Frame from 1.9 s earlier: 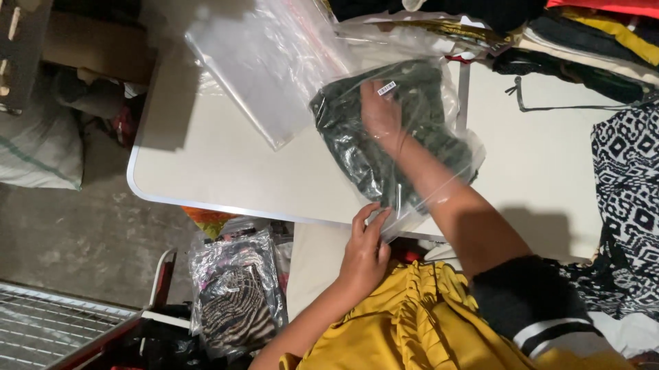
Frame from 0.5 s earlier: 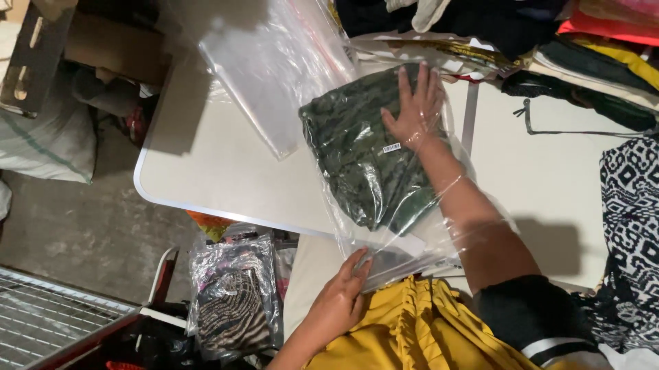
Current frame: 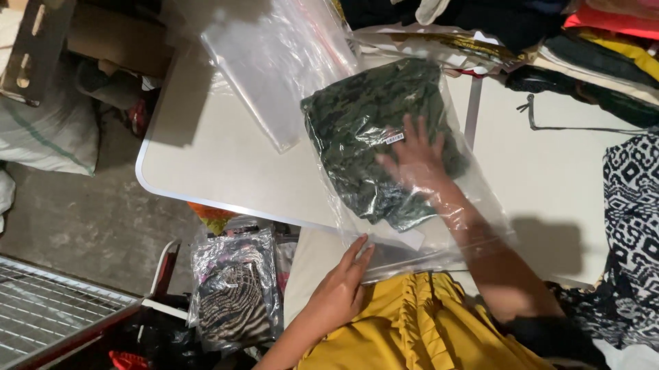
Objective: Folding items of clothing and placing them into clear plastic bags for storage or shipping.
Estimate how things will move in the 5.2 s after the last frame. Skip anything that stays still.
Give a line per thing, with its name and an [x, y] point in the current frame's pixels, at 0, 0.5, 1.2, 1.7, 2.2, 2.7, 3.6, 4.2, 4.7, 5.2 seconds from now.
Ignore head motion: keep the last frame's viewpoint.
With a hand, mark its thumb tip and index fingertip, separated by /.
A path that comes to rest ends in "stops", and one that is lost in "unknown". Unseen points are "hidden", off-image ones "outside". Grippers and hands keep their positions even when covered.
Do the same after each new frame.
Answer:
green camouflage shorts: [381, 139] [382, 144] [385, 154] [382, 157] [387, 155] [386, 120] [387, 120] [384, 121] [374, 119] [373, 120]
clear plastic zip bag: [396, 170] [395, 174] [389, 178] [385, 177] [388, 177] [389, 139] [389, 138] [385, 140] [378, 136] [376, 134]
left hand: [360, 284]/[370, 245] [361, 295]/[361, 251] [362, 156]/[343, 124] [352, 122]/[332, 93] [335, 125]/[306, 102] [389, 179]/[371, 139] [365, 232]/[369, 222] [417, 223]/[412, 214] [443, 208]/[439, 201] [453, 208]/[447, 203]
right hand: [378, 159]/[391, 125] [383, 214]/[393, 177] [399, 142]/[414, 109] [391, 107]/[399, 79] [434, 107]/[453, 107] [427, 153]/[443, 126] [459, 231]/[454, 212] [459, 209]/[461, 208] stops

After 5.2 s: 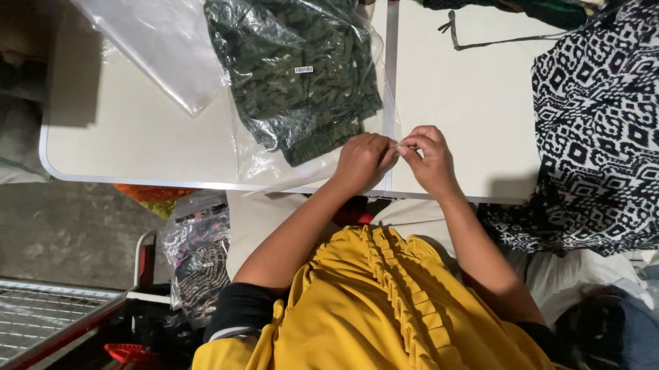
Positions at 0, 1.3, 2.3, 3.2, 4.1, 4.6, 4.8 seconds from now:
green camouflage shorts: [297, 72] [297, 71] [300, 74] [311, 66] stops
clear plastic zip bag: [304, 87] [304, 88] [307, 91] [324, 81] [329, 84] stops
left hand: [394, 151]/[388, 147] [378, 160]/[374, 157] [363, 166]/[364, 163] [352, 168]/[352, 164] [342, 172]/[342, 169] [338, 175]/[336, 172] [340, 175]/[338, 174]
right hand: [398, 149]/[403, 145] [396, 154]/[390, 155] [386, 158]/[379, 160] [387, 159]/[380, 162] [374, 163]/[370, 164] [358, 169]/[350, 169] [358, 169]/[351, 169]

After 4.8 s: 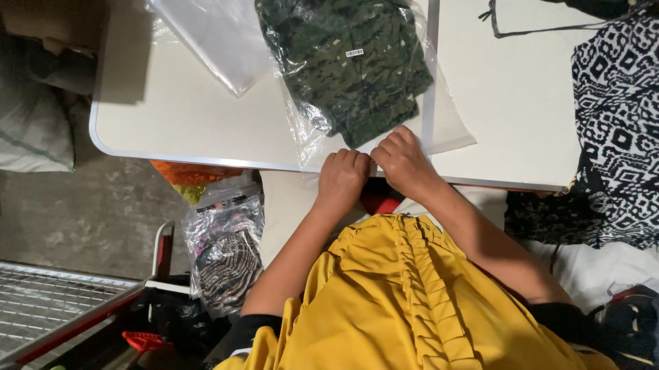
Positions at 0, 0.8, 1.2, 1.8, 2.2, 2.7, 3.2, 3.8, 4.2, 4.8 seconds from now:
green camouflage shorts: [347, 57] [347, 57] [348, 57] [349, 58] [348, 58] [353, 58] [351, 63] [348, 71] [368, 100] [382, 138]
clear plastic zip bag: [360, 74] [360, 74] [360, 74] [359, 78] [359, 77] [363, 78] [363, 81] [364, 89] [396, 121] [404, 136]
left hand: [366, 165]/[364, 163] [347, 170]/[346, 170] [338, 173]/[337, 172] [326, 178]/[323, 175] [324, 181]/[320, 176] [322, 182]/[318, 178] [321, 186]/[320, 186] [347, 202]/[343, 202] [374, 154]/[368, 144] [329, 168]/[332, 162]
right hand: [385, 159]/[378, 159] [368, 163]/[361, 163] [356, 168]/[353, 166] [346, 172]/[345, 169] [342, 171]/[340, 171] [338, 176]/[337, 175] [340, 181]/[339, 180] [481, 128]/[478, 126] [491, 143]/[484, 139] [468, 143]/[472, 130]

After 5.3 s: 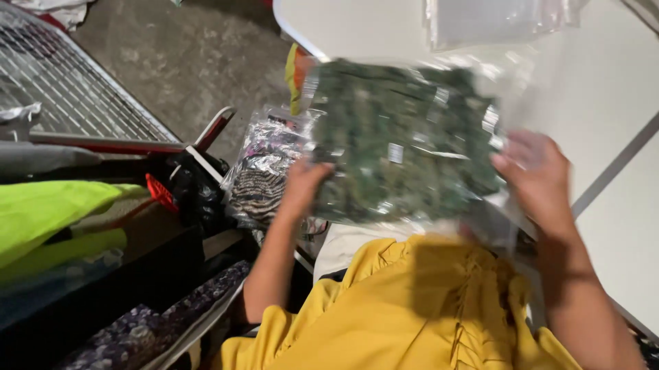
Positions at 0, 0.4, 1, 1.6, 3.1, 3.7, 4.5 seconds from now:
green camouflage shorts: [396, 142] [249, 151] [278, 179] stops
clear plastic zip bag: [417, 146] [259, 135] [292, 168] stops
clear plastic zip bag: hidden hidden outside outside [473, 95] [513, 89] outside
left hand: [329, 166]/[330, 160] [233, 195]/[229, 192] [322, 112]/[303, 90] [442, 81]/[440, 44] [364, 58]/[363, 49] [491, 159]/[501, 148] [528, 179]/[542, 163]
right hand: [497, 158]/[513, 135] [345, 80]/[340, 66] [481, 23]/[504, 5] [461, 6]/outside outside outside [543, 190]/[547, 176]

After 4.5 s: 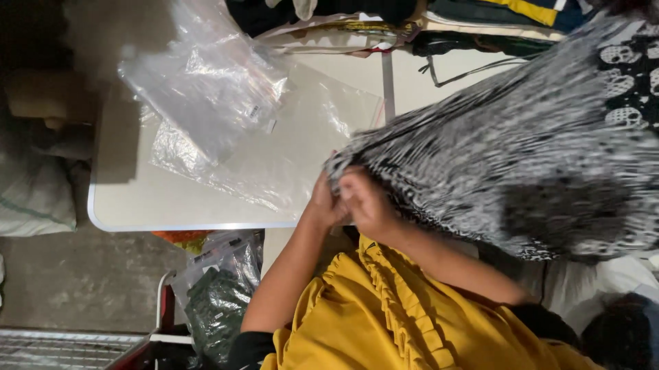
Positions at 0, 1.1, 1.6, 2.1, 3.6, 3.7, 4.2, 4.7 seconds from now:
black and white geometric patterned garment: [515, 164] [385, 187] [309, 171] [291, 159] [328, 123] [336, 119] [336, 113] [367, 147]
left hand: [347, 188]/[351, 167] [241, 193]/[252, 185] [136, 240]/[152, 208] [166, 246]/[179, 215] [171, 136]/[172, 123] [223, 171]/[196, 157] [210, 185]/[183, 176] [237, 195]/[230, 187]
right hand: [351, 194]/[344, 185] [530, 143]/[537, 135] unknown

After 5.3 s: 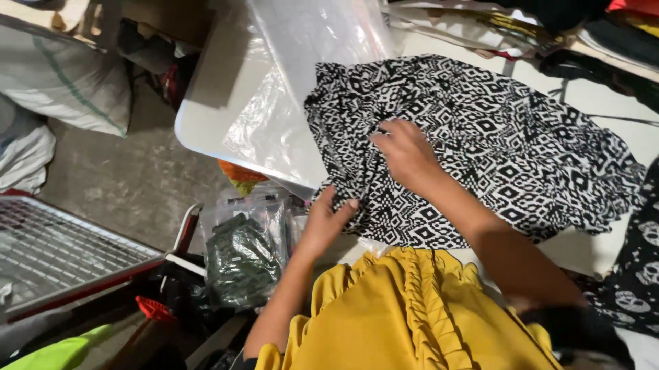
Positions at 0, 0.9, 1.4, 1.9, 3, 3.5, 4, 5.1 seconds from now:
black and white geometric patterned garment: [463, 154] [466, 157] [462, 120] [499, 23] [472, 167] [477, 131] [460, 190] [431, 110]
left hand: [354, 202]/[352, 190] [310, 165]/[310, 145] [258, 18]/[262, 11] outside [241, 196]/[260, 186] [287, 94]/[297, 89] [195, 116]/[206, 103] [276, 185]/[275, 171]
right hand: [386, 149]/[372, 139] [625, 63]/[626, 45] [625, 145]/[645, 131] [657, 198]/outside unknown

